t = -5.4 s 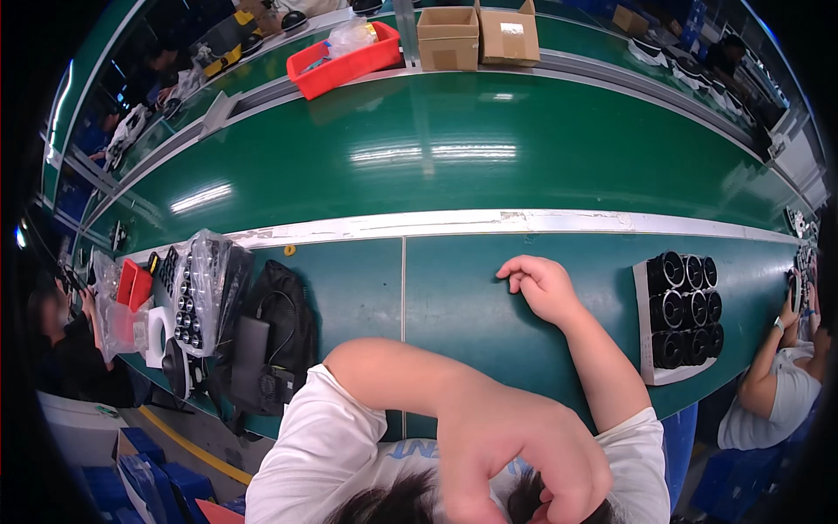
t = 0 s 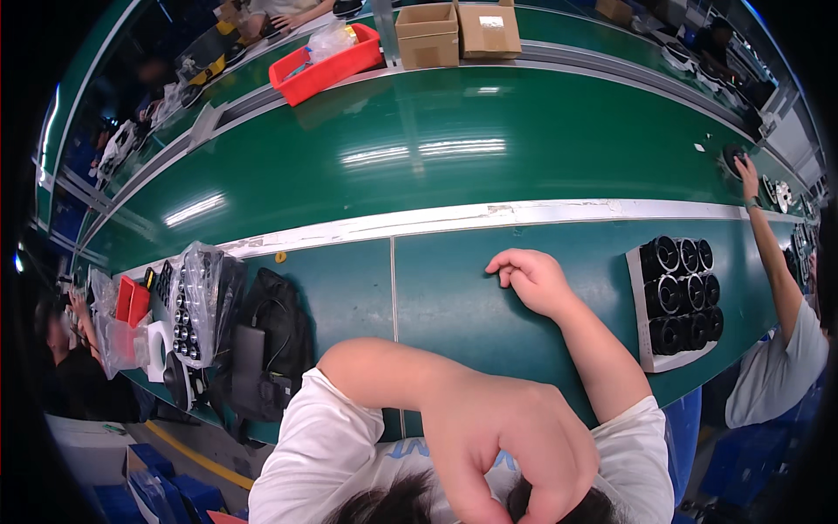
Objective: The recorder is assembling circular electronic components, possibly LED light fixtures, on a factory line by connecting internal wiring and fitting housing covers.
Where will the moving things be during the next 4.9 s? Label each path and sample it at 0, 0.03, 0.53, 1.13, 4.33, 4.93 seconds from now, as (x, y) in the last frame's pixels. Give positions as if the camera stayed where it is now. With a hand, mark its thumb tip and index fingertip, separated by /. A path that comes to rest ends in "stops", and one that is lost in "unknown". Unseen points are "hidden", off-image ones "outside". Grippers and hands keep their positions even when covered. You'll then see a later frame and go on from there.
left hand: outside outside (587, 420)/(540, 402) (551, 389)/(540, 384) stops
right hand: (513, 273)/(492, 270) (513, 273)/(492, 270) (499, 273)/(480, 268) (487, 269)/(468, 267) stops

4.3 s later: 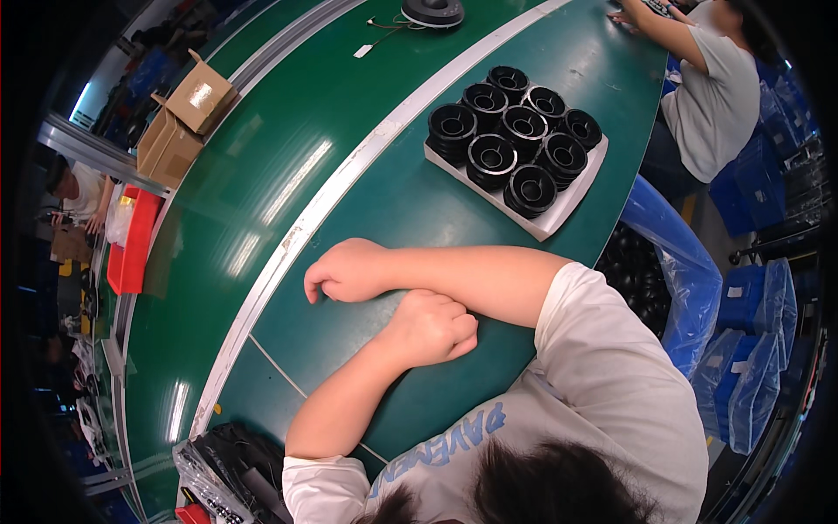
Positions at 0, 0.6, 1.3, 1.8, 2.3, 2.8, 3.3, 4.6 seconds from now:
left hand: (467, 334)/(455, 332) (468, 331)/(454, 333) (470, 328)/(454, 333) (472, 328)/(454, 333) (466, 351)/(466, 343) (469, 314)/(451, 321) (464, 315)/(446, 321) (460, 318)/(446, 324)

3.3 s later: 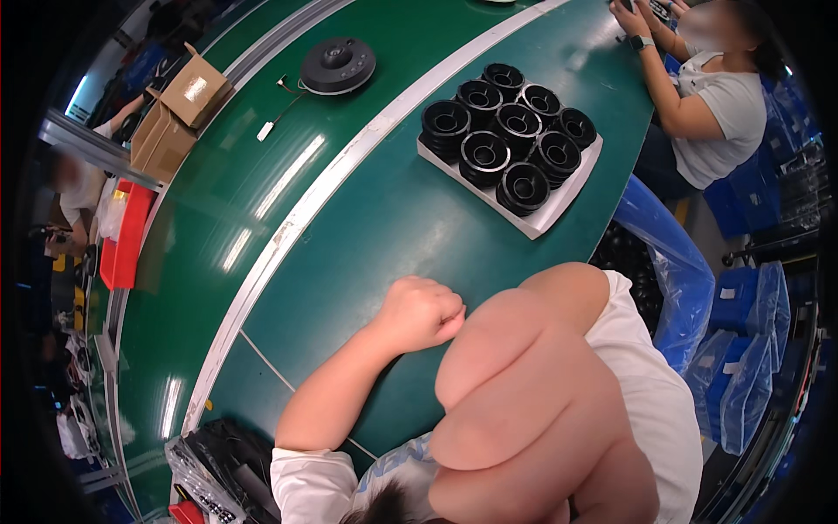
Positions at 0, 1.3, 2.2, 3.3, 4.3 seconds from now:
left hand: (455, 311)/(437, 318) (451, 314)/(437, 320) (468, 316)/(458, 315) (468, 315)/(458, 314) unknown
right hand: outside (410, 512)/(427, 507) (343, 272)/(346, 280) (343, 270)/(338, 286) (342, 268)/(336, 286)

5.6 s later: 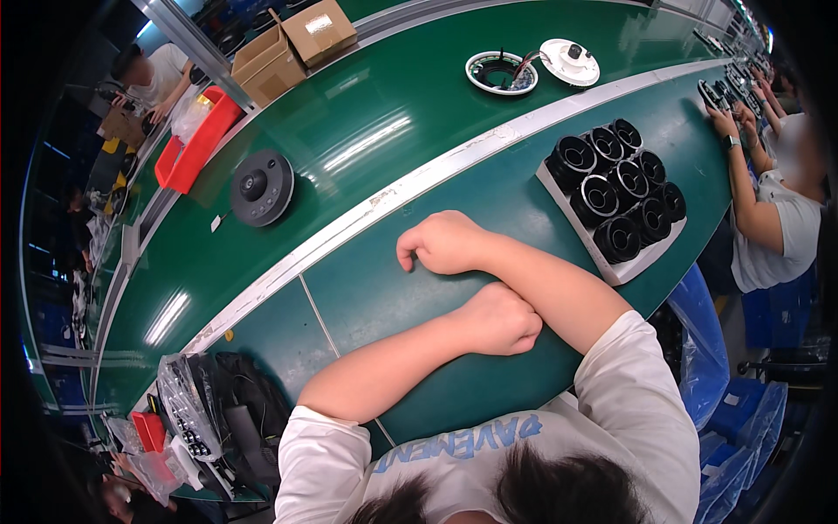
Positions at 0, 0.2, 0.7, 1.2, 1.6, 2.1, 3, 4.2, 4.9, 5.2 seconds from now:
round white housing with LED ring board: (501, 73) (501, 73) (501, 73) (461, 77) outside (194, 289) outside outside (325, 410) (322, 415)
white round cover with black lens: (570, 63) (570, 63) (570, 63) (570, 63) (455, 82) (359, 397) (416, 379) (435, 351) (426, 333) (422, 326)
left hand: (527, 335)/(518, 331) (525, 335)/(517, 331) (445, 122)/(434, 124) (413, 88)/(400, 89) outside (156, 140)/(169, 81) (395, 375)/(338, 322) (349, 375)/(312, 355) (351, 385)/(314, 360) (349, 385)/(309, 357)
right hand: (425, 252)/(411, 267) (423, 250)/(408, 264) (405, 253)/(396, 264) (402, 251)/(398, 256) (411, 247)/(394, 258) (421, 257)/(396, 204) (403, 326)/(355, 296) (390, 365)/(378, 361) (390, 368)/(383, 368) (445, 258)/(412, 224)

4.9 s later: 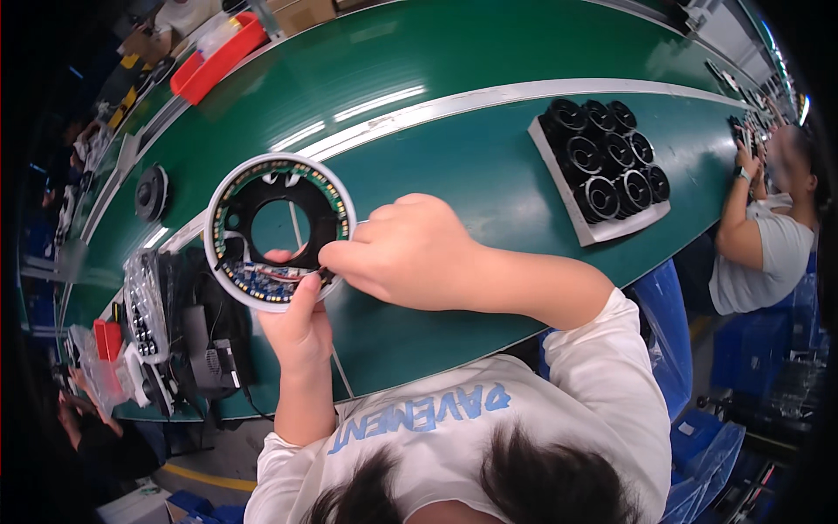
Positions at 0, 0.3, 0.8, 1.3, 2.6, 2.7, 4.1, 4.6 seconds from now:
round white housing with LED ring board: (280, 232) (279, 236) (288, 230) (301, 231) (284, 229) (285, 231) (297, 231) (309, 239)
white round cover with black lens: (396, 259) (395, 251) (388, 258) (407, 264) (399, 259) (399, 262) (432, 239) (441, 216)
black plastic ring insert: (567, 114) (567, 114) (572, 112) (460, 89) (278, 231) (279, 233) (296, 233) (305, 238)
left hand: (312, 280)/(282, 251) (310, 280)/(278, 249) (321, 282)/(284, 246) (338, 283)/(295, 242) (316, 272)/(286, 237) (316, 272)/(287, 240) (321, 273)/(302, 239) (343, 294)/(300, 246)
right hand: (355, 266)/(348, 261) (432, 145)/(409, 107) (573, 131)/(563, 90) (484, 124)/(454, 58) (373, 385)/(350, 364) (366, 377)/(346, 353) (417, 272)/(418, 286) (423, 256)/(414, 269)

